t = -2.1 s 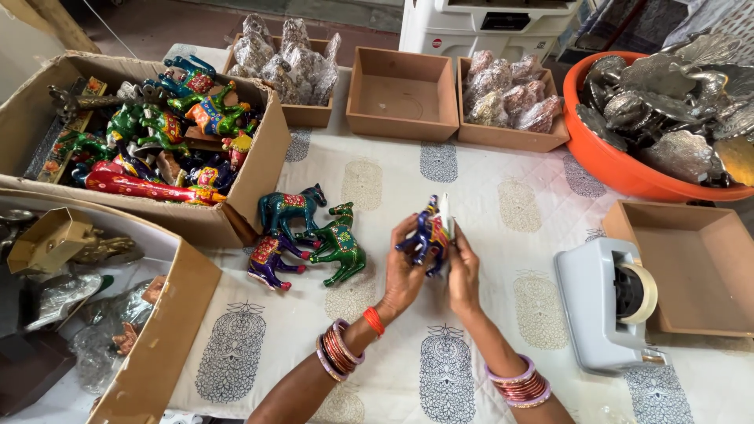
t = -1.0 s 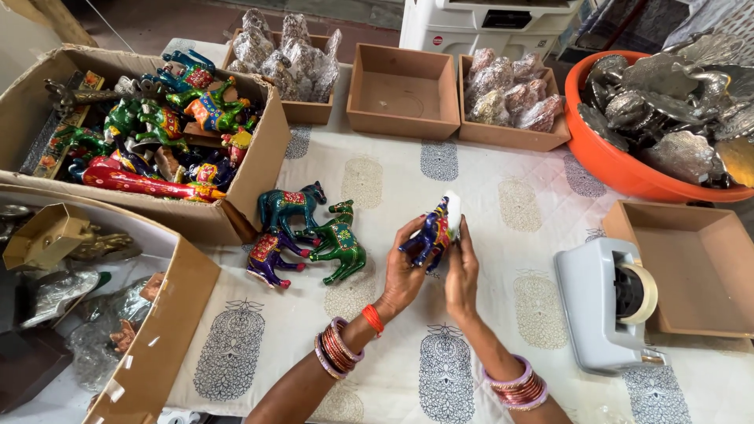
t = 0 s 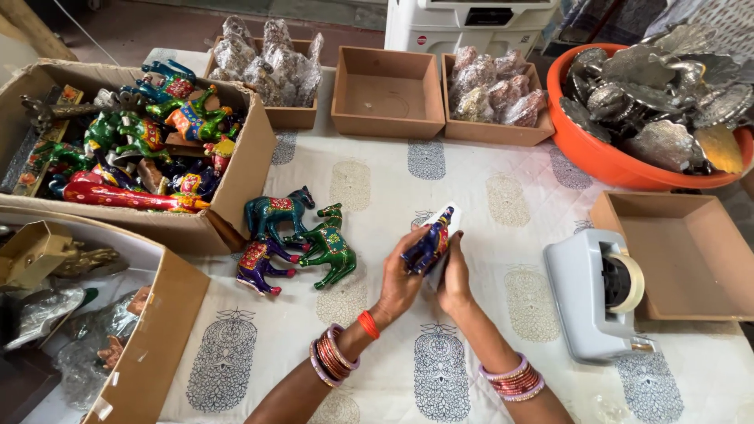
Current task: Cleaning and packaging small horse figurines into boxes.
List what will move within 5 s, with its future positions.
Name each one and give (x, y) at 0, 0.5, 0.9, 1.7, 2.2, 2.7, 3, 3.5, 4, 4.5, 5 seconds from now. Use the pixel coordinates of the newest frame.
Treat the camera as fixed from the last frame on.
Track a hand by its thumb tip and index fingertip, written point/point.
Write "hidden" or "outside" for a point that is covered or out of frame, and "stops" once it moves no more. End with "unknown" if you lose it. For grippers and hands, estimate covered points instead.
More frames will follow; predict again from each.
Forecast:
dark blue painted horse figurine: (431, 243) (440, 246) (416, 231) (438, 242) (446, 262) (446, 267) (409, 244) (426, 242) (437, 249) stops
white wiping cloth: (449, 236) (440, 233) (438, 231) (460, 230) (470, 215) (466, 212) (416, 227) (450, 219) (450, 214) (447, 242) (447, 224)
left hand: (428, 258)/(422, 226) (436, 260)/(427, 229) (423, 248)/(410, 220) (437, 258)/(426, 222) (444, 275)/(447, 240) (445, 278)/(449, 241) (428, 255)/(421, 221) (430, 258)/(429, 224) (434, 264)/(441, 233) stops
right hand: (456, 236)/(431, 227) (459, 234)/(430, 227) (451, 240)/(427, 229) (467, 235)/(443, 223) (471, 226)/(470, 210) (470, 226)/(473, 201) (430, 245)/(439, 217) (453, 237)/(436, 240) (460, 236)/(444, 241) (468, 232)/(442, 227) (466, 233)/(442, 236)

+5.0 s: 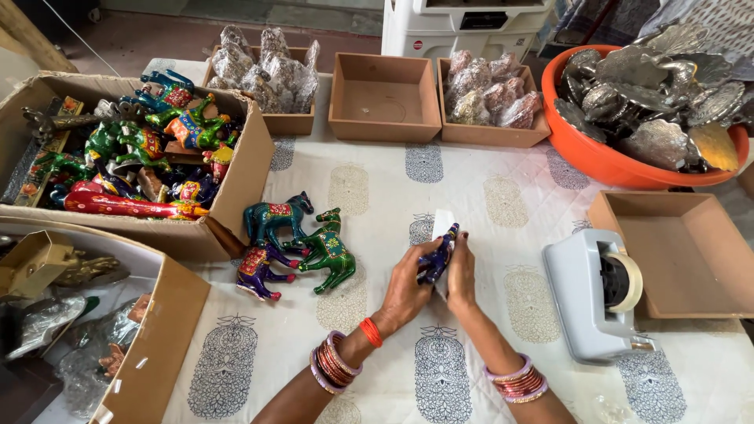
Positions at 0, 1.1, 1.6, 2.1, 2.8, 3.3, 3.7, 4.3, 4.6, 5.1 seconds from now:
dark blue painted horse figurine: (437, 257) (444, 271) (426, 256) (412, 249) (438, 257) (442, 255) (418, 235) (412, 231) (441, 251) (426, 241)
white wiping cloth: (443, 230) (459, 221) (444, 222) (426, 230) (455, 227) (448, 240) (424, 248) (422, 247) (427, 221) (439, 242)
left hand: (429, 273)/(436, 238) (444, 285)/(446, 248) (431, 268)/(426, 236) (423, 262)/(418, 232) (434, 274)/(429, 240) (436, 266)/(415, 231) (418, 254)/(414, 223) (414, 249)/(406, 220) (444, 268)/(425, 229) (438, 264)/(412, 221)
right hand: (462, 238)/(438, 241) (467, 228)/(459, 206) (453, 226)/(453, 203) (433, 248)/(436, 218) (460, 233)/(461, 211) (461, 233)/(443, 216) (435, 255)/(442, 229) (439, 255)/(437, 227) (464, 243)/(446, 228) (455, 244)/(443, 226)

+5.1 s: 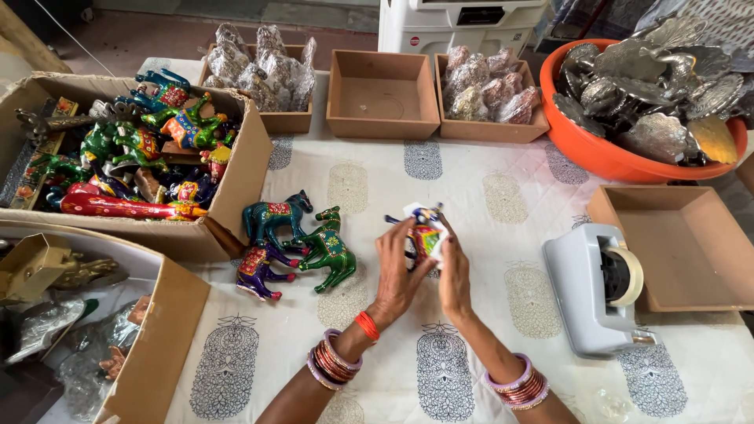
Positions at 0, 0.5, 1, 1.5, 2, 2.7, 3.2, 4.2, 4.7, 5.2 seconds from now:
dark blue painted horse figurine: (423, 238) (413, 227) (412, 230) (410, 228) (401, 226) (413, 230) (410, 228) (401, 221) (397, 220) (405, 230)
white wiping cloth: (436, 238) (430, 242) (427, 243) (423, 243) (415, 254) (421, 235) (422, 233) (410, 241) (413, 233) (410, 255)
left hand: (435, 261)/(408, 218) (418, 263)/(410, 215) (403, 252)/(411, 217) (399, 246)/(405, 214) (393, 252)/(414, 217) (403, 250)/(429, 229) (403, 248)/(423, 220) (396, 244)/(400, 207) (396, 248)/(398, 207) (400, 252)/(402, 212)
right hand: (452, 240)/(439, 222) (435, 246)/(437, 220) (429, 249)/(429, 227) (420, 251)/(432, 223) (425, 251)/(425, 226) (427, 253)/(431, 231) (416, 261)/(432, 227) (409, 265)/(417, 231) (403, 273)/(411, 239) (415, 271)/(425, 237)

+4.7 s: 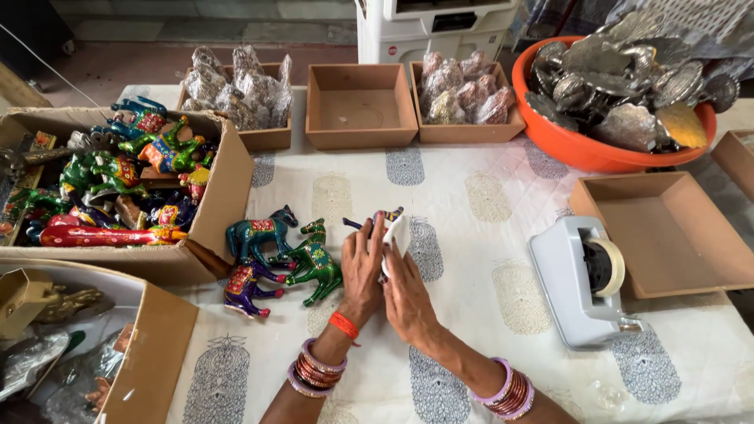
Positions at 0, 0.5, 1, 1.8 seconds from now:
white wiping cloth: (396, 239) (395, 261) (404, 251) (384, 256)
left hand: (381, 255)/(379, 214) (385, 259)/(383, 219) (384, 264)/(384, 226) (368, 251)/(361, 214)
right hand: (389, 279)/(394, 245) (401, 277)/(408, 242) (404, 268)/(407, 239) (393, 268)/(390, 238)

